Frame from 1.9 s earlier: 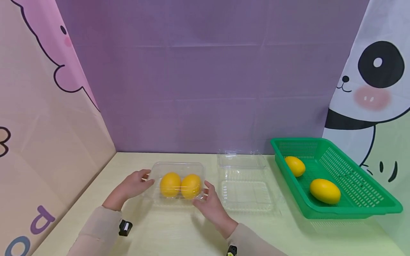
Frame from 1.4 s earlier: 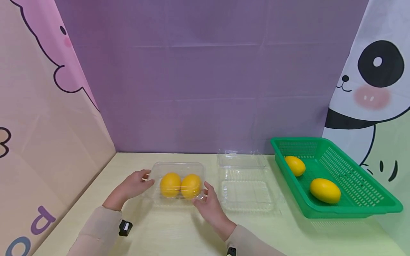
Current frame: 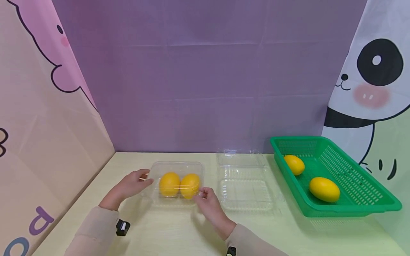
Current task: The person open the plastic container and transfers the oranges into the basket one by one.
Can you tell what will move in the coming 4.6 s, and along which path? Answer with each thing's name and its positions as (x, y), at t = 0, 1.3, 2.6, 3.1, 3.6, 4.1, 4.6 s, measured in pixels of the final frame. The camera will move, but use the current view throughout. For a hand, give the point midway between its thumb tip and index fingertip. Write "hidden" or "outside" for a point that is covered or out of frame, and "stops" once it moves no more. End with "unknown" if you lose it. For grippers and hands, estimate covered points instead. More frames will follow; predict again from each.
left hand: (148, 174) (141, 186) (142, 193) stops

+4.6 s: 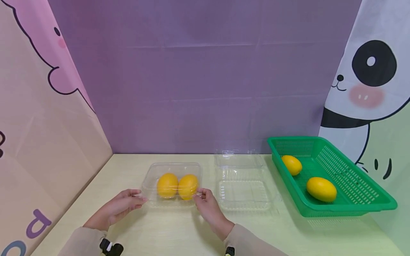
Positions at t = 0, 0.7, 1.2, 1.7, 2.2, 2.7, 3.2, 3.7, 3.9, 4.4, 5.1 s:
left hand: (140, 193) (140, 194) (140, 194) (141, 193) (142, 186) (150, 185) (158, 188) (159, 188) (158, 187) (158, 182) (159, 169)

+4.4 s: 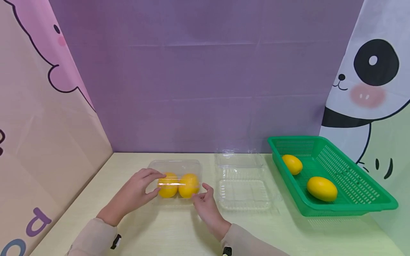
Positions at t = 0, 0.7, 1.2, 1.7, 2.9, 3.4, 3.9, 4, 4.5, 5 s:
clear plastic clamshell container: (174, 183) (175, 181) (175, 180) (175, 178) (175, 175) (175, 174) stops
left hand: (158, 181) (159, 168) (159, 162) (161, 154) (162, 142) (158, 137) (154, 135) (153, 134) (147, 134) (147, 139)

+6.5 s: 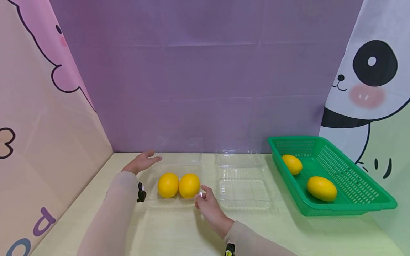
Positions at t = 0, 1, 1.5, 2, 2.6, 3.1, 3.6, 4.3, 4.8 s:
left hand: (154, 154) (149, 164) (146, 174) (145, 176) stops
right hand: (193, 188) (193, 189) (194, 188) (194, 189) (195, 185) (190, 181) (187, 179) (186, 177) (184, 177)

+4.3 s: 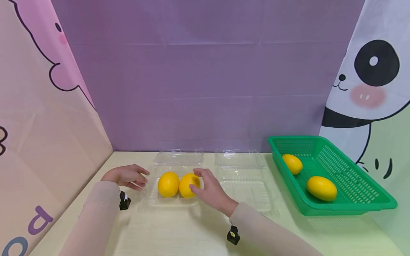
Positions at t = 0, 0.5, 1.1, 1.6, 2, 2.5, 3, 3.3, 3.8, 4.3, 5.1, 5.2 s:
orange fruit: (190, 185) (190, 185) (190, 185) (189, 185) (189, 185) (189, 185) (189, 185) (190, 184) (189, 181) (192, 179) (204, 173) (207, 172)
right hand: (186, 176) (184, 177) (181, 179) (181, 181) (181, 181) (180, 183) (181, 182) (181, 181) (181, 178) (184, 176) (196, 171) (199, 170)

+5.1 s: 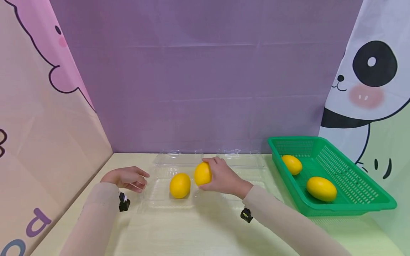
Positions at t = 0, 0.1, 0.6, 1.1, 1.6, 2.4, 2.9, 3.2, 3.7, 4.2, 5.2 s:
orange fruit: (204, 174) (207, 173) (221, 166) (232, 163) (248, 156) (271, 149) (281, 148) (286, 149) (292, 152) (295, 158) (296, 167)
right hand: (196, 172) (199, 171) (212, 165) (224, 161) (240, 154) (262, 148) (271, 146) (276, 146) (283, 149) (287, 155) (274, 150)

